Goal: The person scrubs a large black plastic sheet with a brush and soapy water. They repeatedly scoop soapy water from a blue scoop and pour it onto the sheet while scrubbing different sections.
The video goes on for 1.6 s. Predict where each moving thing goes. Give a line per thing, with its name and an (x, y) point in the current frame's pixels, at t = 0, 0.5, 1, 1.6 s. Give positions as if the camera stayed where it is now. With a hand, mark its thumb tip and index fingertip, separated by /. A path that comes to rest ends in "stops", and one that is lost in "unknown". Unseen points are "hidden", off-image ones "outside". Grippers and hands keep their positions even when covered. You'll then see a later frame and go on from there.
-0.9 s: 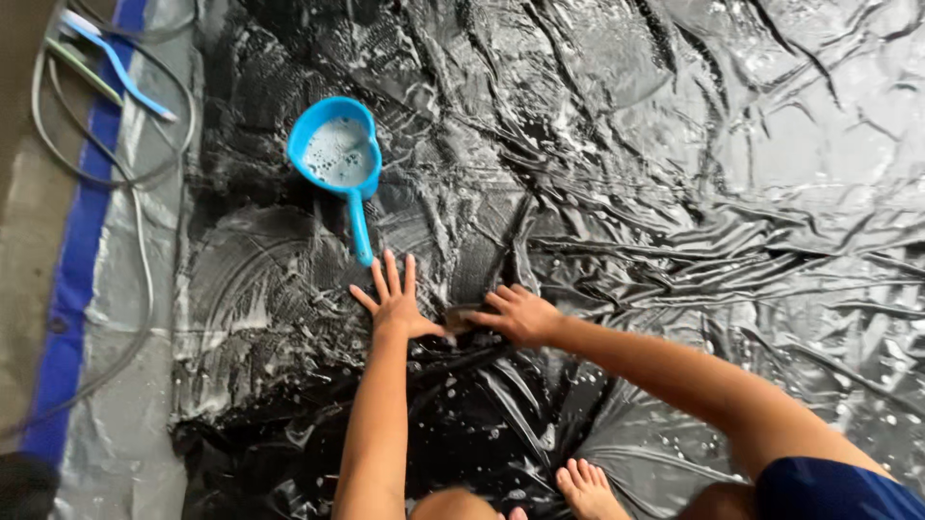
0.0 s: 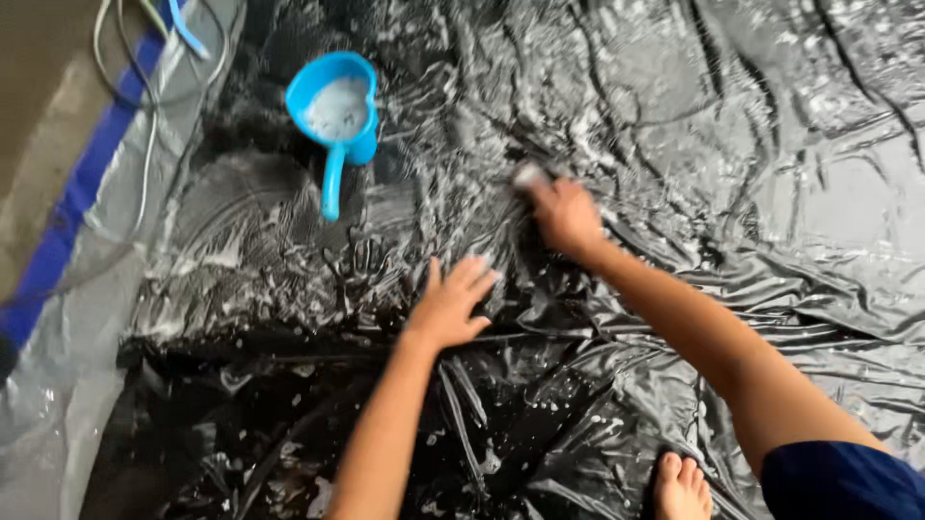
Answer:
small scrub brush: (532, 181) (510, 279) (519, 216) (533, 131)
left hand: (490, 331)/(498, 280) (513, 317)/(516, 318) (513, 275)/(485, 235) (518, 266)/(488, 223)
right hand: (531, 215)/(525, 186) (530, 299)/(505, 280) (543, 237)/(517, 215) (538, 157)/(524, 135)

